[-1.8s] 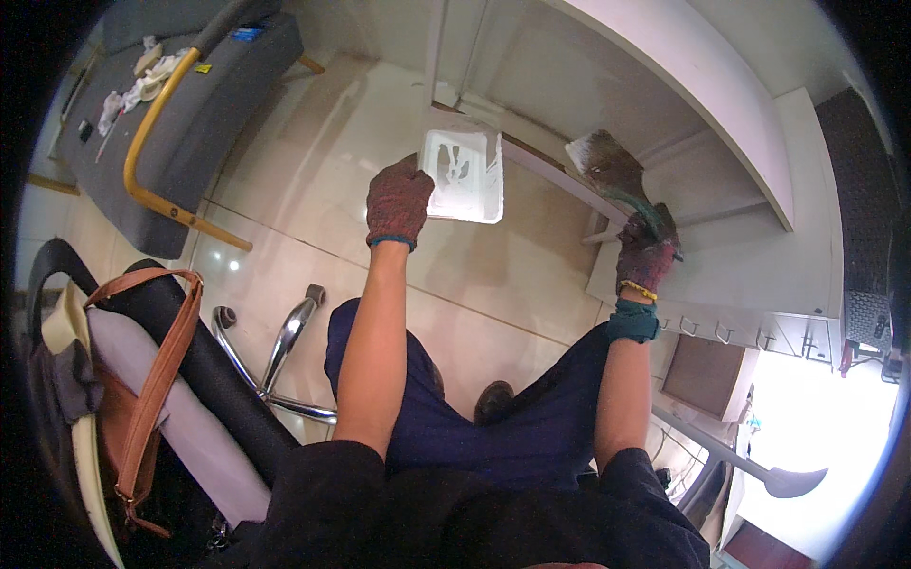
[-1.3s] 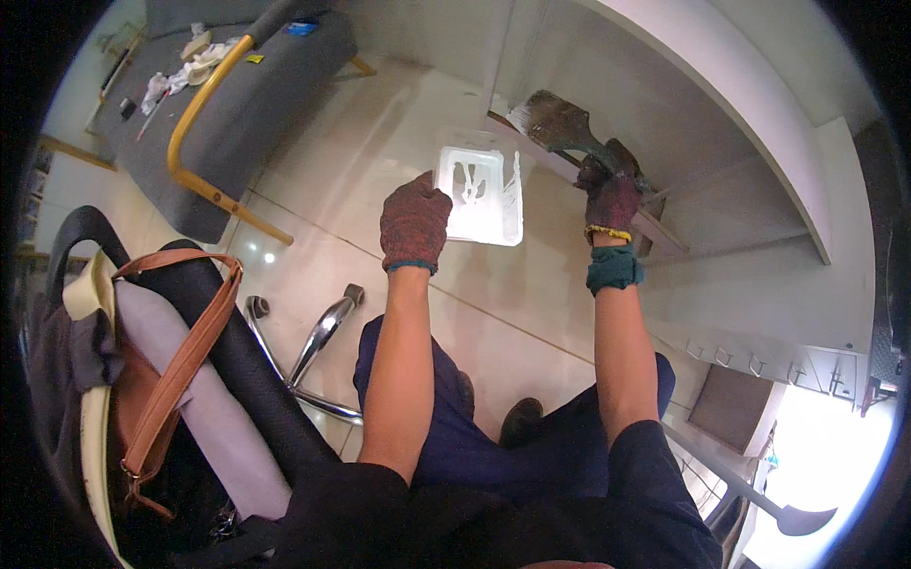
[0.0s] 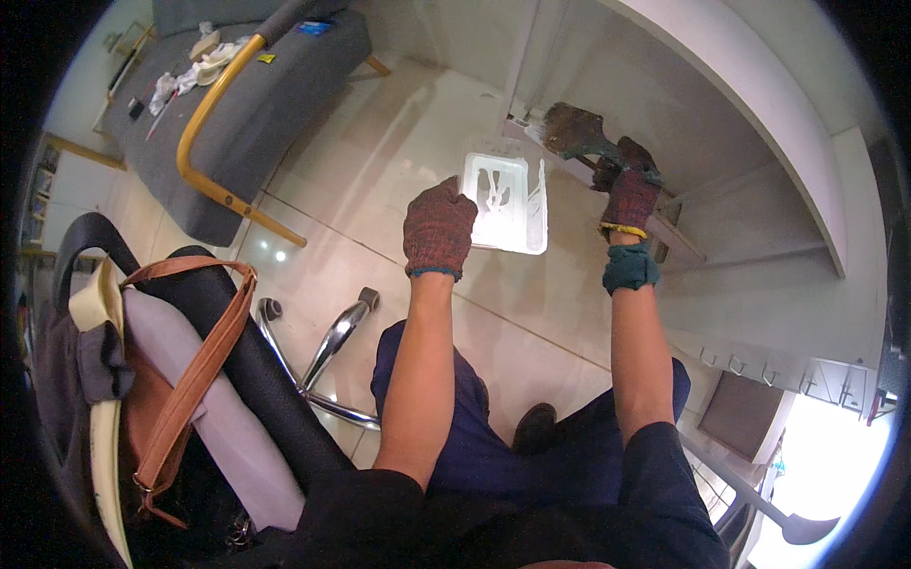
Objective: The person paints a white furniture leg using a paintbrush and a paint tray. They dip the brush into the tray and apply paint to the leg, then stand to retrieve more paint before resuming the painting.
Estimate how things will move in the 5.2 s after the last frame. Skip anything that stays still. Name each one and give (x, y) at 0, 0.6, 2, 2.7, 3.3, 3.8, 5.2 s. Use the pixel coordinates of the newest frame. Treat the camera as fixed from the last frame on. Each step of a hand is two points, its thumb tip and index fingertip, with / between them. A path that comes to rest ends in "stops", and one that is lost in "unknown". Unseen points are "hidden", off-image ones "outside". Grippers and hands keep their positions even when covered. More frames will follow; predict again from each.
clear plastic paint tray: (504, 201) (506, 205) (516, 211) (520, 214) (526, 216) (529, 217) (560, 162)
wide green-handled paintbrush: (588, 138) (586, 133) (576, 122) (580, 133) (603, 154) (607, 159) (614, 220)
left hand: (464, 199)/(462, 187) (469, 204)/(466, 191) (478, 207)/(475, 192) (481, 206)/(475, 192) (486, 206)/(484, 198) (493, 207)/(487, 196) (534, 185)/(532, 148)
right hand: (628, 147)/(617, 144) (617, 141)/(611, 135) (598, 131)/(598, 119) (597, 148)/(597, 128) (626, 172)/(625, 153) (630, 180)/(632, 160) (647, 264)/(655, 242)

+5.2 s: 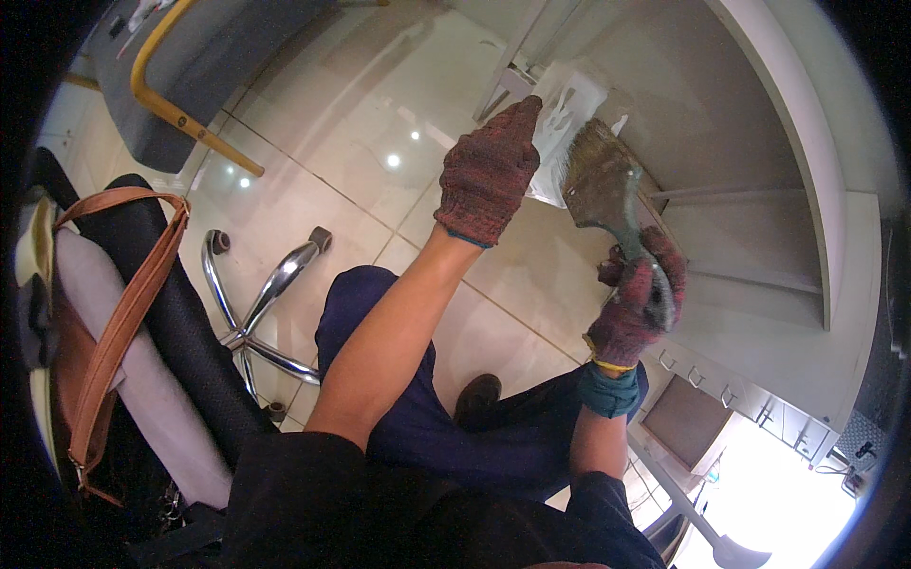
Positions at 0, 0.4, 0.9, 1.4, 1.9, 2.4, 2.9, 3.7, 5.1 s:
clear plastic paint tray: (564, 125) (564, 116) (570, 112) (572, 111) (569, 113) (574, 111) (573, 111) (524, 121) (473, 100)
wide green-handled paintbrush: (612, 203) (605, 204) (585, 207) (591, 202) (608, 204) (601, 202) (599, 199) (614, 216) (626, 125)
left hand: (528, 144)/(534, 103) (523, 143)/(542, 102) (527, 141)/(540, 97) (524, 135)/(536, 94) (526, 137)/(540, 95) (527, 140)/(540, 97) (525, 139)/(537, 99) (475, 120)/(474, 92) (425, 114)/(424, 86)
right hand: (640, 262)/(651, 238) (631, 278)/(637, 254) (611, 281)/(620, 259) (617, 269)/(626, 247) (634, 270)/(639, 244) (626, 268)/(639, 244) (642, 266)/(640, 241) (667, 294)/(653, 266) (665, 191)/(666, 167)

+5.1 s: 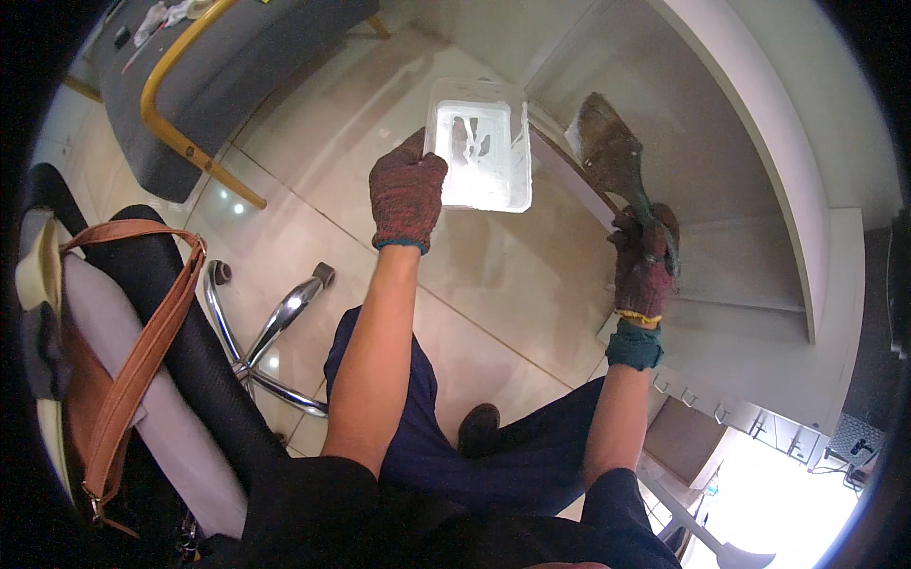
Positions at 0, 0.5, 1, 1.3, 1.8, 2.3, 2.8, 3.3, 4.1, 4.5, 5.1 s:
clear plastic paint tray: (478, 147) (475, 147) (482, 150) (482, 152) (483, 151) (484, 153) (483, 153) (485, 155) (480, 152) (486, 147) (476, 178)
wide green-handled paintbrush: (621, 168) (598, 166) (605, 173) (626, 198) (614, 185) (617, 186) (609, 176) (590, 158) (624, 197) (656, 205) (638, 183)
right hand: (656, 230)/(657, 206) (627, 208)/(629, 191) (632, 214)/(632, 199) (652, 243)/(652, 226) (634, 220)/(635, 205) (633, 222)/(636, 207) (623, 215)/(628, 197) (602, 196)/(608, 180) (645, 231)/(647, 215) (699, 269)/(686, 248) (671, 240)/(653, 223)

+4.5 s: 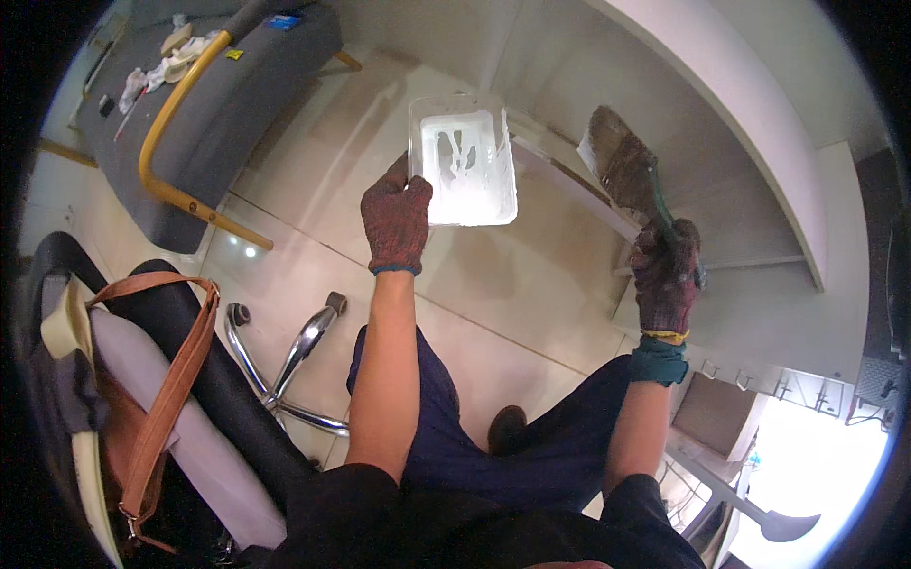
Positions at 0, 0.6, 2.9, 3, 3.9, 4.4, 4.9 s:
clear plastic paint tray: (461, 159) (458, 189) (445, 199) stops
wide green-handled paintbrush: (633, 182) (612, 164) (555, 146) (557, 148) (556, 131) (571, 152) (572, 154)
left hand: (419, 185)/(412, 155) (417, 192)/(411, 165) (406, 213)/(397, 190) stops
right hand: (687, 236)/(672, 219) (655, 214)/(635, 201) (611, 146)/(602, 140) (613, 147)/(605, 141) (610, 123)/(601, 118) (619, 145)/(613, 142) (618, 147)/(612, 146)

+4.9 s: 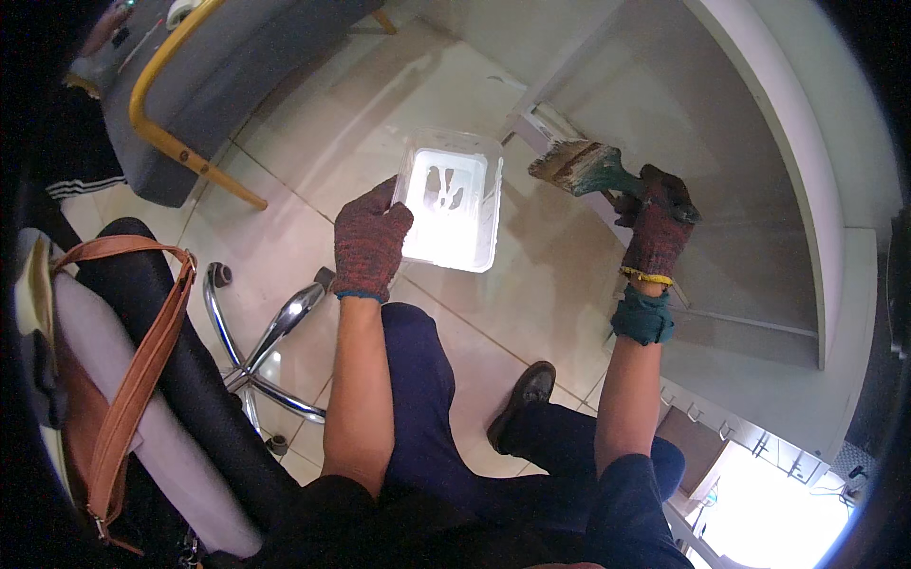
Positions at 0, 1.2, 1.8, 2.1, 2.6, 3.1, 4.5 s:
clear plastic paint tray: (448, 201) (448, 200) (449, 199) (451, 201) (461, 203) (462, 204) outside
wide green-handled paintbrush: (598, 169) (601, 187) (630, 230) (614, 217) (637, 261) (628, 261) hidden
left hand: (403, 209)/(403, 181) (405, 210)/(403, 181) (405, 209)/(402, 179) (408, 207)/(409, 177) (418, 204)/(420, 178) (421, 203)/(421, 179) unknown
right hand: (649, 171)/(642, 168) (649, 198)/(645, 194) (677, 238)/(668, 238) (668, 236)/(663, 231) (670, 277)/(677, 274) (652, 283)/(663, 280) unknown

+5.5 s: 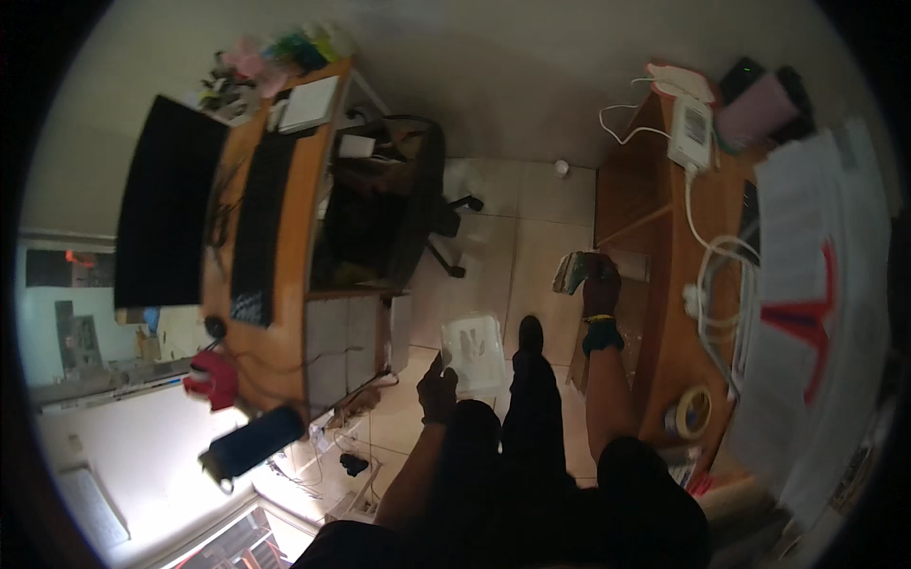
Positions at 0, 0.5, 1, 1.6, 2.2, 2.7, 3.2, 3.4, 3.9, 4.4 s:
clear plastic paint tray: (473, 354) (528, 216) (533, 212) (535, 211) (530, 205) (525, 211) stops
wide green-handled paintbrush: (575, 272) (574, 230) (582, 178) (584, 184) (569, 239) (542, 271) (521, 282) (517, 270) (518, 251) (517, 244)
small white paint cup: (562, 168) (562, 168) (562, 168) (571, 187) (546, 232) (529, 248) (493, 256) (486, 248) (481, 239) (472, 237)
left hand: (452, 370)/(444, 352) (517, 226)/(508, 218) (522, 222)/(514, 213) (522, 221)/(512, 213) (514, 210)/(511, 197) (507, 214)/(504, 200) (491, 218)/(494, 200) (492, 214)/(497, 195) (497, 210)/(504, 191) (501, 214)/(509, 198)
right hand: (595, 258)/(591, 257) (580, 191)/(582, 183) (581, 180)/(581, 176) (578, 186)/(582, 184) (561, 240)/(563, 234) (536, 266)/(542, 257) (516, 281)/(519, 270) (511, 274)/(514, 264) (513, 257)/(516, 250) (510, 249)/(516, 245)

